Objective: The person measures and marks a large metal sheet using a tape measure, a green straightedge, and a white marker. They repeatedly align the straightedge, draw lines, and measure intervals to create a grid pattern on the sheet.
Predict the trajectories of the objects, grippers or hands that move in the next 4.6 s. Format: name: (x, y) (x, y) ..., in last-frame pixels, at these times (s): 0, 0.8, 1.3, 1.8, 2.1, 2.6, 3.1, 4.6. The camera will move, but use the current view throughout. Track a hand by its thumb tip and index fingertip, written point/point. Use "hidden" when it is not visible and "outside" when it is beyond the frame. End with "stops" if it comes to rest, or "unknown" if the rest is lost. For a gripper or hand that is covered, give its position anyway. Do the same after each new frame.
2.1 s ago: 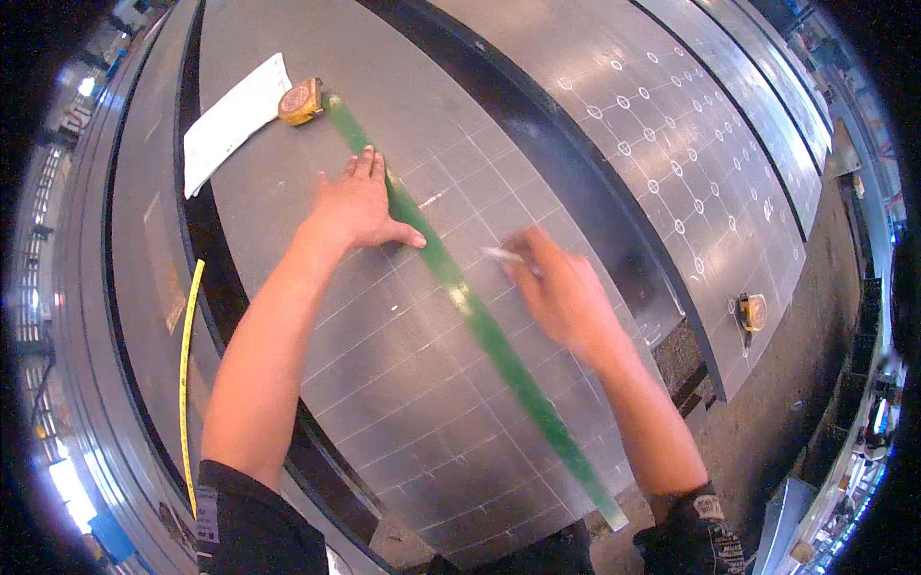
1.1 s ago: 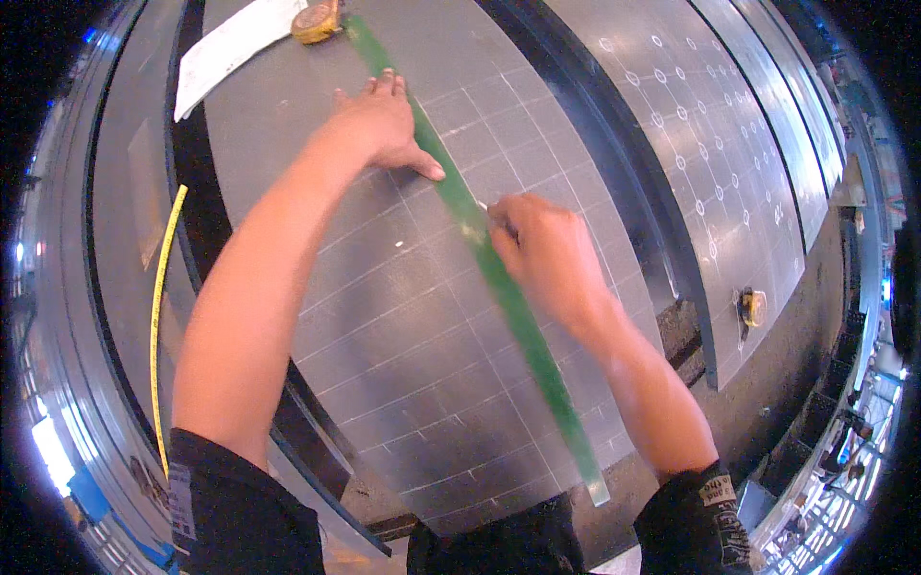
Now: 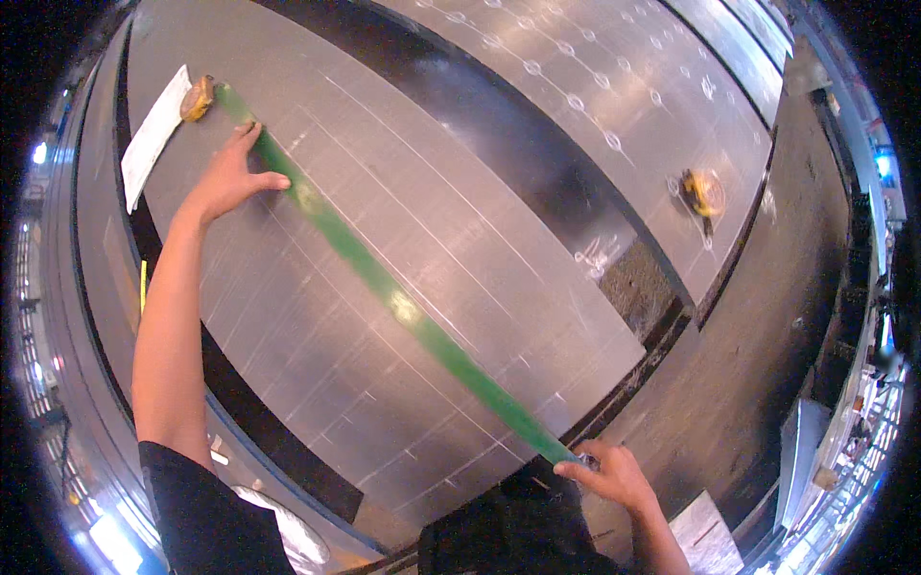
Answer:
green straightedge: (391, 295) (485, 353) (492, 355) (491, 351) (491, 350) (497, 357) (492, 354) (476, 333)
white chalk marker: (587, 459) (600, 417) (586, 407) (587, 408) (588, 407) (582, 410) (581, 411) (537, 351)
left hand: (284, 185)/(256, 124) (379, 278)/(397, 249) (382, 270)/(397, 245) (386, 265)/(397, 242) (388, 261)/(399, 238) (378, 258)/(395, 234) (379, 259)/(395, 236) (463, 327)/(400, 263)
right hand: (566, 464)/(580, 461) (568, 450)/(593, 432) (553, 433)/(576, 418) (555, 433)/(576, 418) (555, 432)/(576, 418) (551, 431)/(573, 419) (551, 433)/(572, 417) (555, 371)/(557, 352)

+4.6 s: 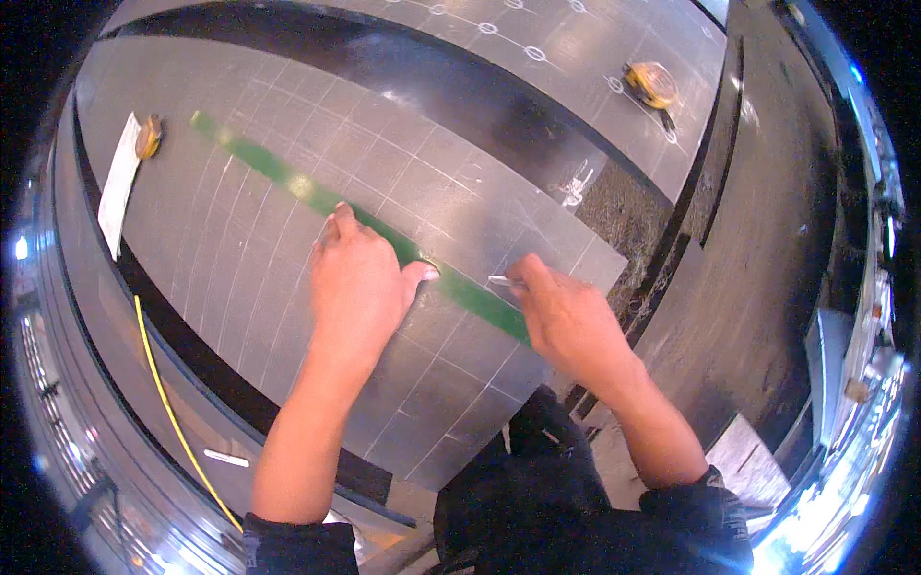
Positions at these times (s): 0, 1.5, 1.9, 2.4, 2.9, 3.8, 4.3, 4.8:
green straightedge: (439, 276) (397, 399) (323, 415) (331, 301) (316, 349) (300, 332) (324, 347) (322, 345)
white chalk marker: (502, 280) (597, 420) (547, 458) (528, 427) (567, 446) (531, 427) (505, 431) (491, 426)
left hand: (425, 273)/(349, 224) (236, 313)/(248, 298) (251, 383)/(257, 376) (210, 298)/(210, 293) (163, 236)/(159, 215) (171, 239)/(174, 211) stops
right hand: (527, 297)/(524, 277) (587, 449)/(601, 435) (540, 485)/(553, 472) (513, 456)/(531, 446) (558, 453)/(575, 448) (501, 453)/(516, 430) (474, 449)/(487, 431) (462, 442)/(472, 424)

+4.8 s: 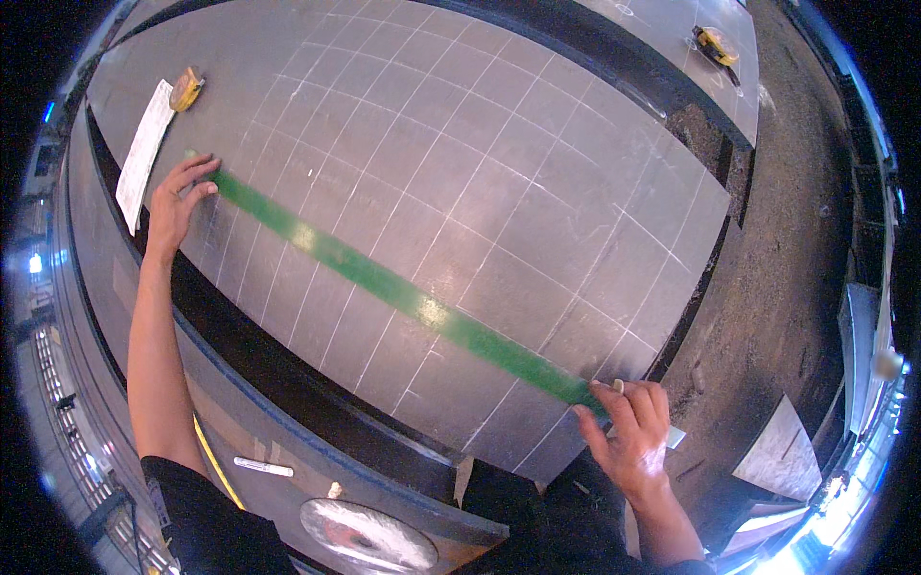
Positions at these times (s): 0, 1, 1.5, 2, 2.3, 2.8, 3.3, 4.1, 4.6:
green straightedge: (414, 302) (342, 254) (331, 240) (330, 243) (354, 261) (376, 281) (380, 277) (336, 243) (336, 241)
white chalk marker: (617, 387) (634, 390) (641, 387) (637, 388) (633, 389) (626, 393) (630, 389) (638, 385) (638, 384)
right hand: (582, 413)/(598, 387) (604, 417)/(622, 385) (612, 412)/(626, 395) (611, 416)/(627, 392) (596, 418)/(613, 393) (587, 420)/(605, 397) (590, 415)/(608, 393) (610, 413)/(625, 386) (610, 409)/(624, 389)

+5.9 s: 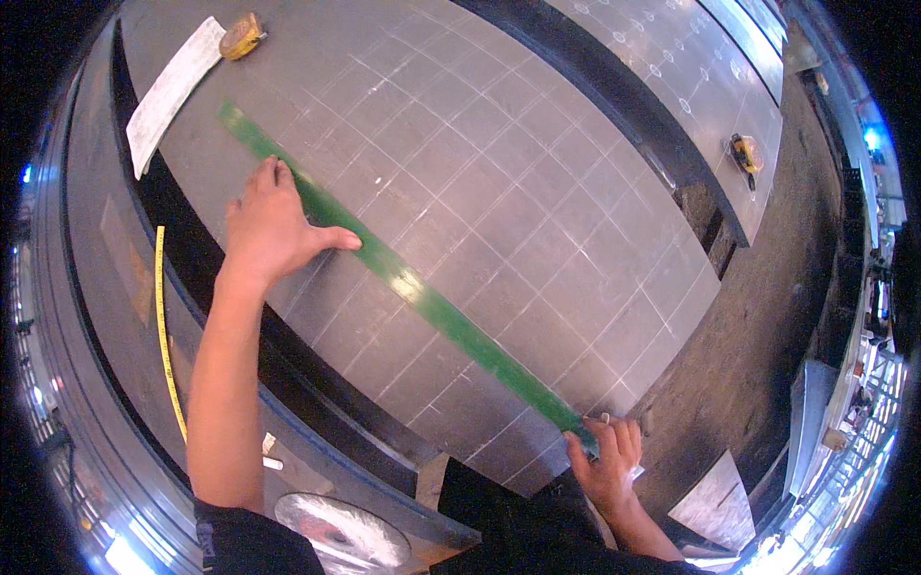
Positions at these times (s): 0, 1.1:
green straightedge: (414, 292) (402, 258)
white chalk marker: (604, 418) (283, 130)
left hand: (346, 246)/(273, 165) (368, 243)/(296, 171)
right hand: (573, 437)/(588, 422) (290, 129)/(292, 119)

